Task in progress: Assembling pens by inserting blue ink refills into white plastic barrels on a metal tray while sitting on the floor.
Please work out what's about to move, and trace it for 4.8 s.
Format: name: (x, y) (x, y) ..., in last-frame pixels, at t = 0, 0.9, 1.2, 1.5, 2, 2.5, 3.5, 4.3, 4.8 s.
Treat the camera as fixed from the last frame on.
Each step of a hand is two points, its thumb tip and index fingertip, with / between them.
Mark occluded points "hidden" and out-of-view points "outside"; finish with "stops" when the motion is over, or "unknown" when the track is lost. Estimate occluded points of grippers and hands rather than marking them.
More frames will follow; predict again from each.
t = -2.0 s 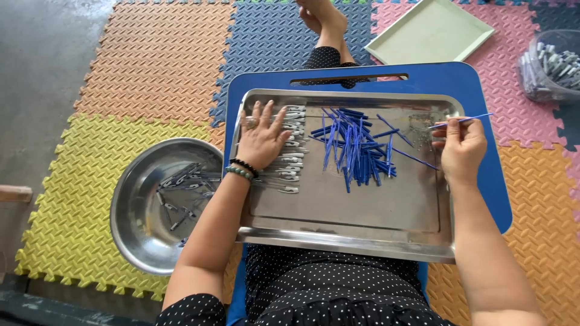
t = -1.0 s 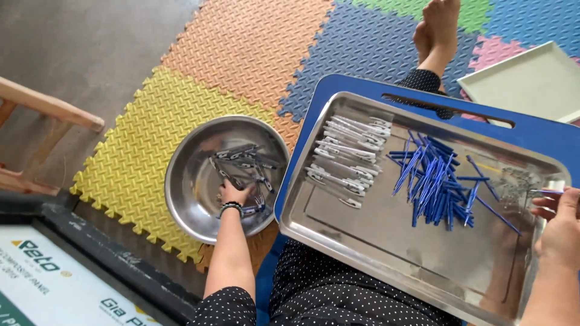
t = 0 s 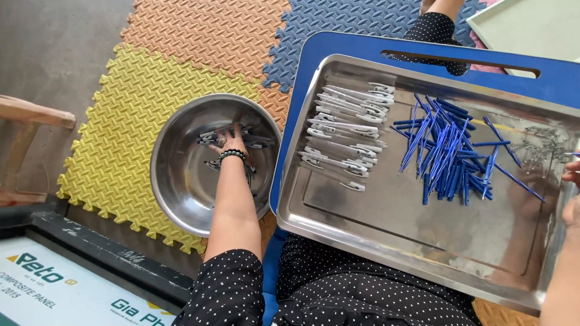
blue ink refill: (573, 154) (561, 147) outside outside outside hidden hidden (521, 152) (500, 172)
bunch of white pens: (232, 141) (238, 151) (227, 158) (209, 162) (536, 258) (539, 272) (518, 274) stops
white pen barrel: hidden hidden hidden hidden hidden hidden hidden (446, 175) (426, 172)
left hand: (252, 163)/(234, 122) (242, 164)/(234, 166) (230, 168)/(223, 171) (208, 165)/(201, 168) (361, 213)/(370, 196) (425, 245)/(437, 209) (401, 219)/(400, 203) (447, 168)/(444, 162) (428, 176)/(431, 144)
right hand: outside/(576, 154) (567, 156)/(561, 147) unknown

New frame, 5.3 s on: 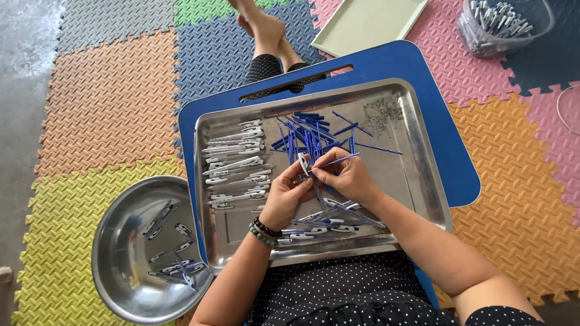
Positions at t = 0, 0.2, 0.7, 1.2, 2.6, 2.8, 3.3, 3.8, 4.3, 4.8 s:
blue ink refill: (337, 160) (338, 161) (345, 157) (329, 143) (326, 165) (334, 156) (339, 143) (407, 100) (432, 96) (427, 98)
white pen barrel: (310, 178) (312, 179) (309, 179) (320, 184) (307, 203) (310, 205) (308, 197) (213, 134) (233, 127) (233, 127)
left hand: (310, 180)/(306, 157) (312, 181)/(306, 158) (310, 179)/(304, 158) (320, 187)/(320, 167) (308, 185)/(313, 180) (310, 186)/(315, 180) (304, 176)/(306, 164) (225, 129)/(242, 114) (300, 164)/(309, 155) (332, 205)/(333, 194)
right hand: (316, 173)/(319, 167) (314, 175)/(319, 168) (320, 164)/(322, 148) (321, 152)/(322, 160) (333, 156)/(330, 152) (347, 137)/(341, 136) (341, 137)/(336, 140) (395, 102)/(399, 103) (424, 92)/(416, 96) (421, 94)/(413, 101)

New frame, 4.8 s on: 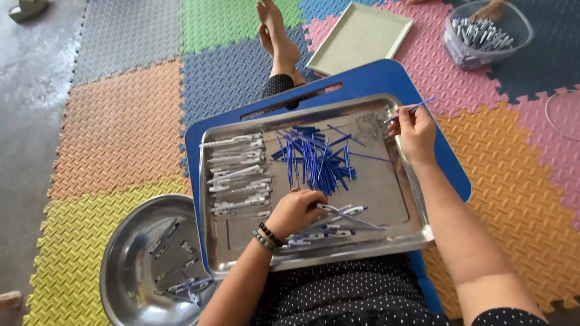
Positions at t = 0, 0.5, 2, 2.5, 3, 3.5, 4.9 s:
blue ink refill: (410, 110) (408, 110) (326, 164) (326, 169) (325, 164) hidden (333, 139)
white pen barrel: (344, 216) (329, 203) (300, 182) (302, 181) (301, 176) (307, 189) (303, 208)
left hand: (325, 213)/(325, 203) (319, 202)/(318, 193) (297, 184)/(295, 165) (301, 183)/(296, 166) (300, 181)/(295, 163) (308, 194)/(307, 176) (303, 205)/(308, 173)
right hand: (403, 106)/(397, 112) (400, 111)/(396, 120) (304, 175)/(308, 170) (301, 177)/(305, 173) (305, 171)/(308, 159) (313, 154)/(311, 159) (337, 125)/(333, 126)

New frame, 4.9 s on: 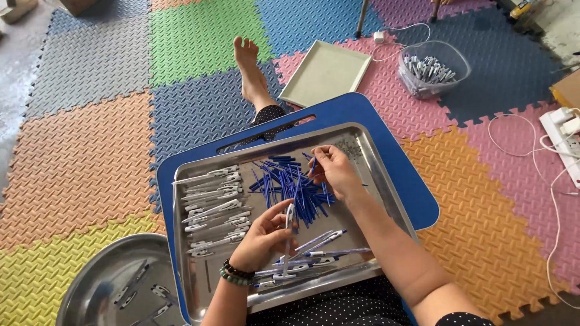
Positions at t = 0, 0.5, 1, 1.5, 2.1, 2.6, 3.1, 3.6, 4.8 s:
blue ink refill: (314, 164) (295, 176) (300, 185) (292, 209) (361, 136) (372, 135) (423, 98) (343, 139) (371, 141)
white pen barrel: (288, 234) (288, 226) (266, 230) (255, 214) (208, 170) hidden hidden hidden hidden
left hand: (289, 230)/(291, 198) (287, 225)/(287, 197) (270, 213)/(279, 205) (264, 206)/(271, 207) (206, 176)/(209, 168) (203, 172)/(193, 161) (191, 177)/(173, 170) (194, 175)/(177, 169) (300, 247)/(299, 240)
right hand: (317, 151)/(313, 152) (295, 190)/(290, 191) (302, 183)/(301, 185) (291, 200)/(293, 196) (358, 145)/(364, 143) (365, 140)/(369, 142) (419, 100)/(421, 98) (348, 153)/(345, 145) (367, 144)/(364, 148)

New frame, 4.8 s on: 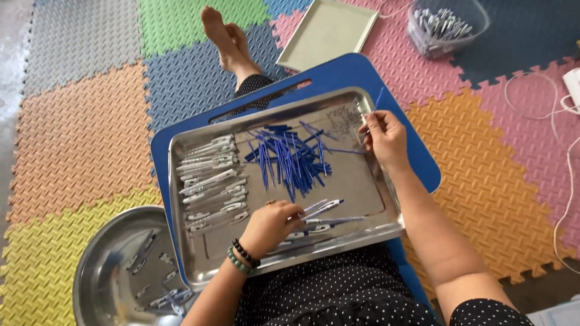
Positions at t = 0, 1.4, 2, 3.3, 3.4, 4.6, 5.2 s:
blue ink refill: (374, 110) (312, 155) (313, 173) (296, 156) (297, 160) (308, 156) (308, 156)
white pen barrel: (306, 211) (285, 191) (290, 188) (298, 198) (300, 198) (290, 215) (265, 195)
left hand: (301, 222)/(300, 215) (272, 172)/(277, 164) (291, 190)/(281, 166) (301, 202)/(297, 179) (302, 205)/(300, 181) (294, 197)/(297, 183) (265, 175)/(268, 163)
right hand: (370, 113)/(366, 118) (296, 165)/(299, 161) (292, 182)/(298, 177) (300, 164)/(299, 169) (300, 166)/(303, 174) (308, 159)/(307, 162) (306, 163)/(311, 156)

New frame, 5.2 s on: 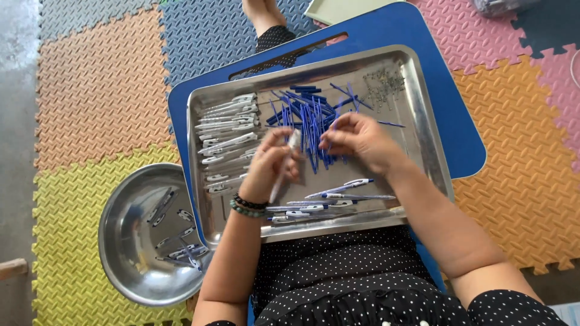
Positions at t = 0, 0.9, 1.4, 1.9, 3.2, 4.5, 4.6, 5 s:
blue ink refill: (333, 127) (403, 74) (417, 74) (417, 68) (407, 74) (395, 78) (395, 78) (401, 70)
white pen barrel: (285, 167) (218, 122) stops
white pen barrel: hidden (355, 196) (348, 205) (298, 153) (292, 163) (295, 157) stops
left hand: (285, 145)/(288, 132) (336, 212)/(338, 197) (329, 208)/(330, 200) (292, 147)/(294, 140) (284, 148)/(281, 126) (295, 153)/(290, 128) (295, 152)/(294, 133) (294, 155)/(297, 143)
right hand: (331, 134)/(336, 127) (392, 87)/(401, 86) (407, 86)/(412, 84) (404, 80)/(409, 81) (399, 89)/(403, 85) (392, 94)/(396, 91) (392, 93)/(396, 91) (392, 86)/(395, 86)

